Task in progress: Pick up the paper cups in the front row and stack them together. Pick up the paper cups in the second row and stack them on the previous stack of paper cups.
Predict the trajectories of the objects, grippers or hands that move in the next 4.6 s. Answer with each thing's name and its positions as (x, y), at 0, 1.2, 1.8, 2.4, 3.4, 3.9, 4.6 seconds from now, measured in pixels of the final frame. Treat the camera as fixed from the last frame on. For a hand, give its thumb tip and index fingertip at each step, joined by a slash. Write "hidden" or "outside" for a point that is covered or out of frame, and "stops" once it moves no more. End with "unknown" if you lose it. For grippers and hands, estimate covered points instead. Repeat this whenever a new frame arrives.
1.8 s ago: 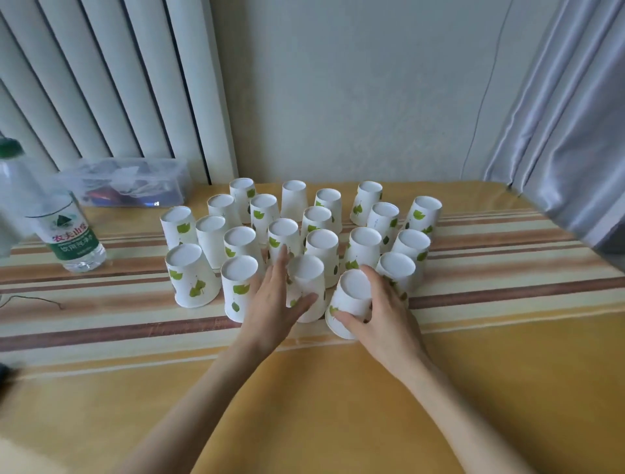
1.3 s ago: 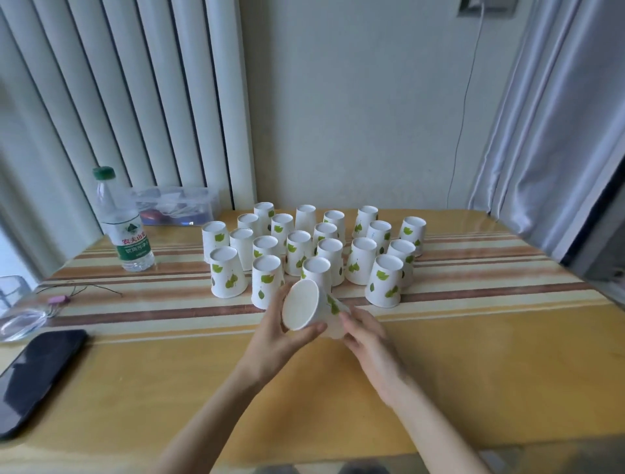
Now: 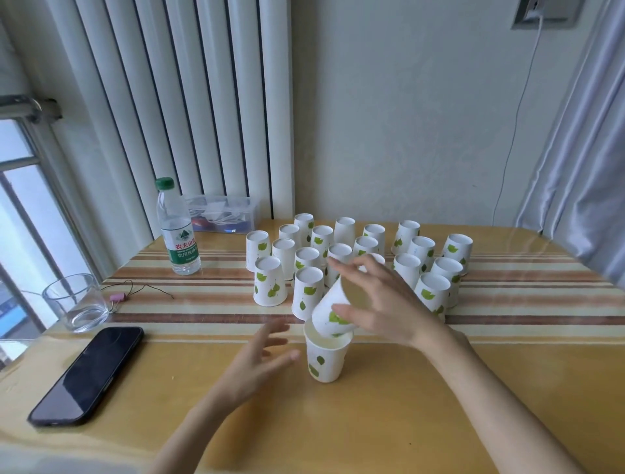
white paper cup with green leaves: (337, 309) (327, 328) hidden hidden hidden hidden hidden
white paper cup with green leaves: (308, 292) (321, 271) (335, 314) hidden hidden hidden hidden
white paper cup with green leaves: (432, 295) (423, 298) (400, 276) (328, 321) (327, 313) (327, 313) hidden
white paper cup with green leaves: (269, 281) (269, 281) (269, 281) (269, 281) (274, 281) (269, 314) (252, 276)
white paper cup with green leaves: (369, 275) (369, 275) (369, 275) (369, 275) (367, 276) (372, 304) (333, 287)
left hand: (303, 356)/(292, 321) (323, 288)/(312, 285) (346, 352)/(325, 298) (339, 359)/(319, 315) (285, 278)/(268, 249) (277, 331)/(252, 300) (265, 287)/(249, 268)
right hand: (333, 304)/(325, 256) (418, 304)/(440, 286) (388, 288)/(404, 277) (323, 341)/(340, 288) (364, 276)/(373, 245) (368, 315)/(387, 291) (319, 311)/(339, 248)

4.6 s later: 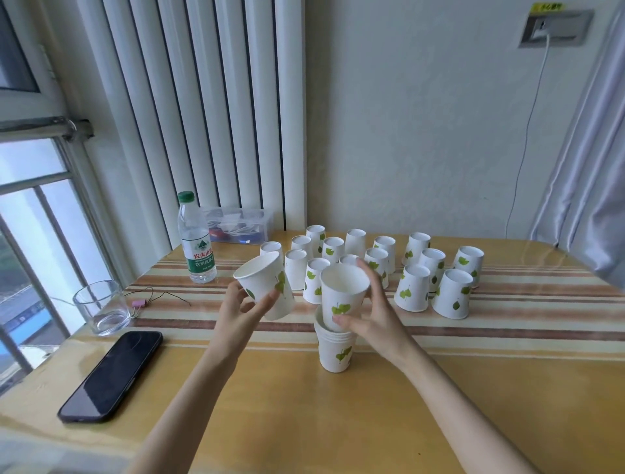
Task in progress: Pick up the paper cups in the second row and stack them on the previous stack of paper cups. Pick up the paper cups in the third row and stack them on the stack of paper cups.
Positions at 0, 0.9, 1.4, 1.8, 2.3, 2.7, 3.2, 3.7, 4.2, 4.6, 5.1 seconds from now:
white paper cup with green leaves: (336, 355) (336, 355) (336, 355) (336, 355) (336, 355) (336, 355) (336, 355) (334, 360) (341, 325) stops
white paper cup with green leaves: (266, 284) (334, 316) (334, 316) (334, 316) (334, 316) (334, 316) hidden hidden hidden hidden hidden
white paper cup with green leaves: (315, 280) (315, 280) (321, 275) (307, 289) (282, 329) (271, 302) (264, 297) (334, 309) (343, 280) stops
white paper cup with green leaves: (350, 261) (350, 261) (347, 268) (363, 281) (391, 324) (383, 286) (333, 317) hidden hidden hidden hidden
white paper cup with green leaves: (412, 287) (412, 287) (412, 287) (412, 287) (412, 287) (412, 287) (412, 287) (412, 287) (412, 287) (409, 286) (358, 238)
left hand: (278, 294)/(263, 276) (311, 295)/(310, 280) (332, 272)/(323, 248) (310, 285)/(296, 259) (289, 340)/(268, 306) (291, 302)/(269, 288) (273, 300)/(244, 262) (355, 344)/(321, 282) (351, 320)/(336, 292) (350, 320)/(335, 292) (294, 271)/(282, 253)
right hand: (329, 319)/(349, 258) (366, 311)/(369, 286) (343, 269)/(343, 256) (369, 288)/(372, 266) (386, 334)/(398, 312) (373, 279)/(394, 246) (324, 348)/(333, 294) (370, 364)/(379, 313) (401, 311)/(411, 293) (404, 283)/(429, 264) (354, 250)/(370, 236)

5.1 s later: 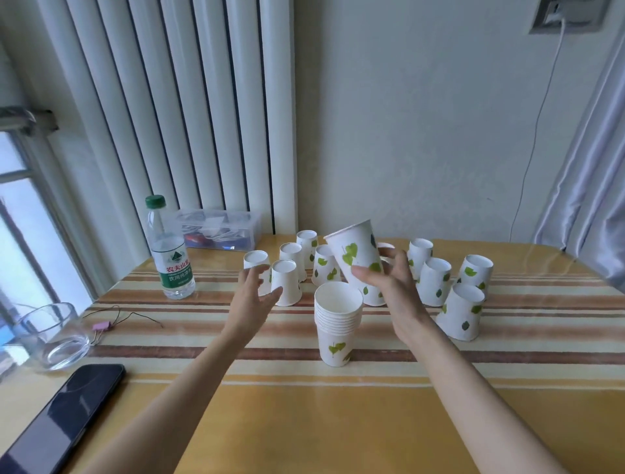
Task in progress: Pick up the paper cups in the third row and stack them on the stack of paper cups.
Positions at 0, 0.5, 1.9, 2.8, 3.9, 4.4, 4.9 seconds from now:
white paper cup with green leaves: (355, 254) (341, 278) hidden hidden hidden hidden hidden
white paper cup with green leaves: (285, 282) (291, 281) (337, 297) hidden hidden hidden hidden
white paper cup with green leaves: (461, 312) (461, 312) (456, 308) (335, 284) (339, 289) (339, 289) hidden
white paper cup with green leaves: (256, 267) (256, 267) (256, 267) (256, 267) (264, 278) (308, 246) (340, 280)
white paper cup with green leaves: (372, 289) (372, 289) (372, 289) (372, 289) (379, 283) (418, 288) (433, 295)
left hand: (281, 288)/(268, 267) (295, 276)/(287, 252) (357, 326)/(332, 290) (281, 326)/(263, 302) (278, 280)/(263, 281) (319, 258)/(300, 227) (373, 301)/(350, 250)
right hand: (351, 269)/(370, 251) (335, 303)/(338, 274) (438, 313)/(482, 301) (310, 275)/(310, 260) (370, 288)/(388, 275) (435, 274)/(436, 271) (442, 279)/(458, 275)

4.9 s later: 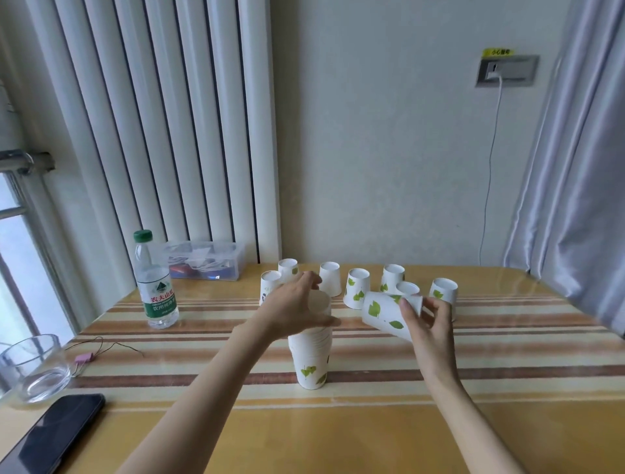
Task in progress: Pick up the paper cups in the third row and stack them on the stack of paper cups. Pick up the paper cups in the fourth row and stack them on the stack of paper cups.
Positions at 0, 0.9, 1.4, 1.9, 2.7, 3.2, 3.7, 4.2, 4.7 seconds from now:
white paper cup with green leaves: (311, 371) (289, 364) (222, 366) stops
white paper cup with green leaves: (391, 315) (282, 302) (209, 305) (211, 304) (211, 304) hidden hidden hidden hidden
white paper cup with green leaves: (270, 285) (270, 285) (270, 285) (270, 285) (284, 299) (204, 277) (208, 292) hidden hidden
white paper cup with green leaves: (303, 288) (303, 288) (303, 288) (303, 288) (320, 294) (296, 292) (292, 291) (219, 277) (208, 298)
left hand: (339, 322)/(320, 276) (301, 351)/(282, 320) (239, 354)/(212, 330) (289, 321)/(269, 303) (298, 302)/(278, 296) (221, 287)/(193, 265) (244, 297)/(231, 254) (230, 339)/(198, 310) (230, 347)/(199, 323)
right hand: (400, 301)/(415, 296) (303, 288)/(300, 279) (325, 350)/(327, 338) (306, 313)/(326, 293) (313, 311)/(332, 293) (299, 301)/(312, 290) (302, 296)/(307, 283) (208, 260)/(225, 247) (194, 294)/(202, 271)

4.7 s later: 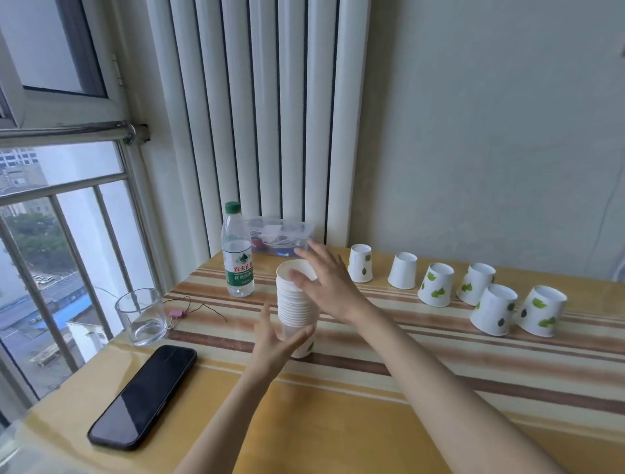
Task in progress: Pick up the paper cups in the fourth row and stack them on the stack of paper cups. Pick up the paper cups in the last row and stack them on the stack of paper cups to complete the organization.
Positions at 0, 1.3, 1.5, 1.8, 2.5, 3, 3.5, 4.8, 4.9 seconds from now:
white paper cup with green leaves: (436, 284) (436, 284) (437, 283) (428, 301) (300, 253) (305, 269) hidden hidden hidden
white paper cup with green leaves: (494, 309) (496, 309) (506, 313) (477, 309) (393, 292) (394, 286) (308, 248) (312, 266) (312, 266)
left hand: (317, 327)/(282, 298) (459, 297)/(427, 284) (455, 291)/(429, 283) (446, 310)/(414, 292) (325, 242)/(313, 215) (330, 278)/(294, 227) (318, 329)/(291, 301) (380, 279)/(342, 265) (379, 271)/(343, 260)
right hand: (288, 270)/(293, 248) (481, 323)/(508, 315) (492, 329)/(517, 313) (478, 319)/(496, 310) (399, 293)/(412, 282) (407, 279)/(414, 262) (300, 232)/(307, 212) (396, 280)/(423, 266) (392, 277)/(416, 267)

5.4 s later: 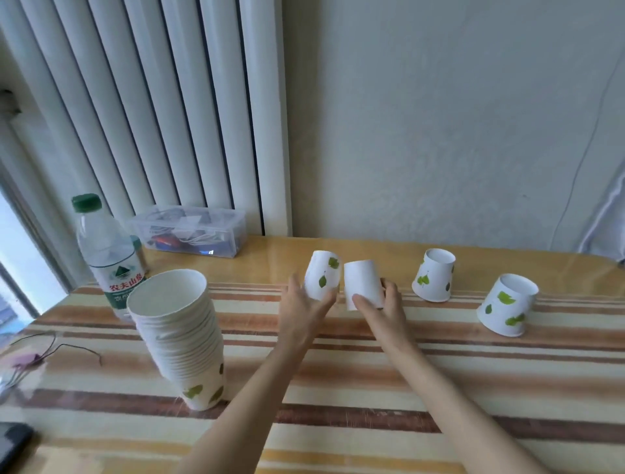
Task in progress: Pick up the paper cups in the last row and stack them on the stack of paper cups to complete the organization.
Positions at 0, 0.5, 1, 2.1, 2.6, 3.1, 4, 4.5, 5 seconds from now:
white paper cup with green leaves: (322, 275) (178, 230) (164, 297) hidden hidden hidden hidden hidden hidden
white paper cup: (363, 284) (336, 286) (315, 313) (180, 291) (180, 291) (180, 291) (180, 291) hidden hidden
white paper cup with green leaves: (434, 275) (434, 275) (434, 275) (434, 275) (434, 275) (435, 273) (155, 254) (193, 277) (187, 274)
white paper cup with green leaves: (507, 305) (507, 305) (507, 305) (507, 305) (507, 305) (506, 302) (306, 282) (316, 278) (177, 223)
left hand: (339, 288)/(305, 272) (202, 221)/(171, 146) (223, 307)/(204, 255) (228, 389)/(189, 331) (433, 376)/(402, 333) (457, 293)/(419, 269) (164, 246)/(126, 207) (240, 286)/(220, 273) (200, 387)/(144, 320)
right hand: (353, 295)/(374, 277) (348, 273)/(357, 256) (332, 287)/(344, 258) (266, 292)/(284, 263) (507, 357)/(528, 354) (486, 318)/(527, 315) (322, 276)/(346, 256) (335, 266)/(357, 256) (134, 174)/(161, 149)

